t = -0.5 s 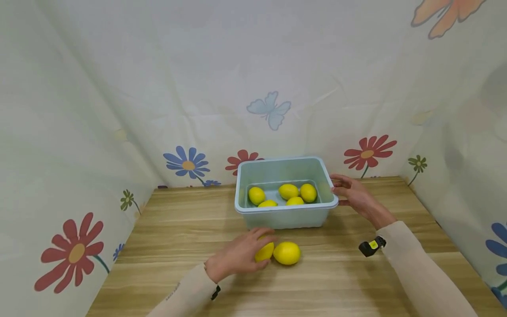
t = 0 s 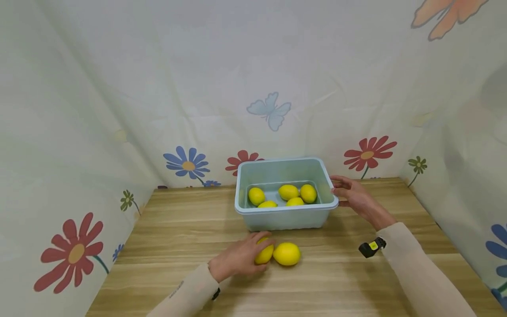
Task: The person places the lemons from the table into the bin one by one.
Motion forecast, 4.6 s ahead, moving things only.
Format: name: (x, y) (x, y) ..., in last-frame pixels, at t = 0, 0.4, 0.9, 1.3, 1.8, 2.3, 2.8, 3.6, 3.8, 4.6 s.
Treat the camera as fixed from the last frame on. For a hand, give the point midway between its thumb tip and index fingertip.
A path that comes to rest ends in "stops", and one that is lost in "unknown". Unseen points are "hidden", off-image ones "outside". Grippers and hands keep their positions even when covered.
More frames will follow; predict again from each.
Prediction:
yellow lemon: (264, 251) (265, 250) (261, 249) (258, 249) (258, 247) (260, 242) (260, 231) (261, 205) (261, 199) (264, 182)
left hand: (267, 252) (268, 252) (264, 252) (260, 254) (260, 252) (262, 246) (263, 236) (263, 210) (263, 206) (266, 186)

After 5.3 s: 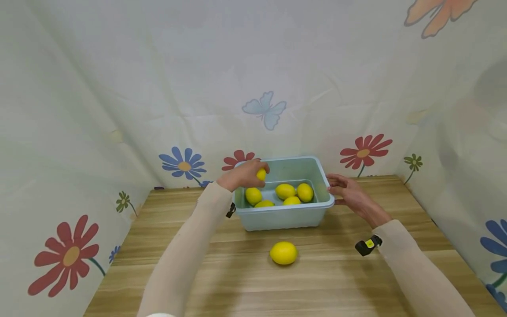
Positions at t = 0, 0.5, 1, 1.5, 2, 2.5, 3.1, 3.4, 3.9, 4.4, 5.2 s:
yellow lemon: (260, 175) (261, 174) (264, 176) (274, 199) stops
left hand: (262, 179) (262, 178) (265, 180) (268, 178) (268, 178) (269, 188) (277, 201) (282, 217) (284, 239) (287, 250) (290, 257)

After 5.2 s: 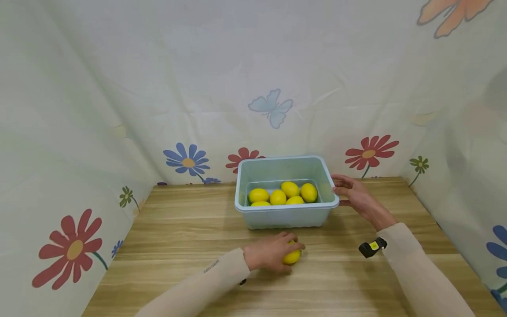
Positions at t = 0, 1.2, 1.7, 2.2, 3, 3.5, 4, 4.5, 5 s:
yellow lemon: (290, 254) (287, 238) (283, 219) (278, 197) (277, 168) (272, 160) (268, 160) (268, 162) (268, 188)
left hand: (293, 257) (289, 241) (285, 223) (283, 200) (280, 172) (274, 164) stops

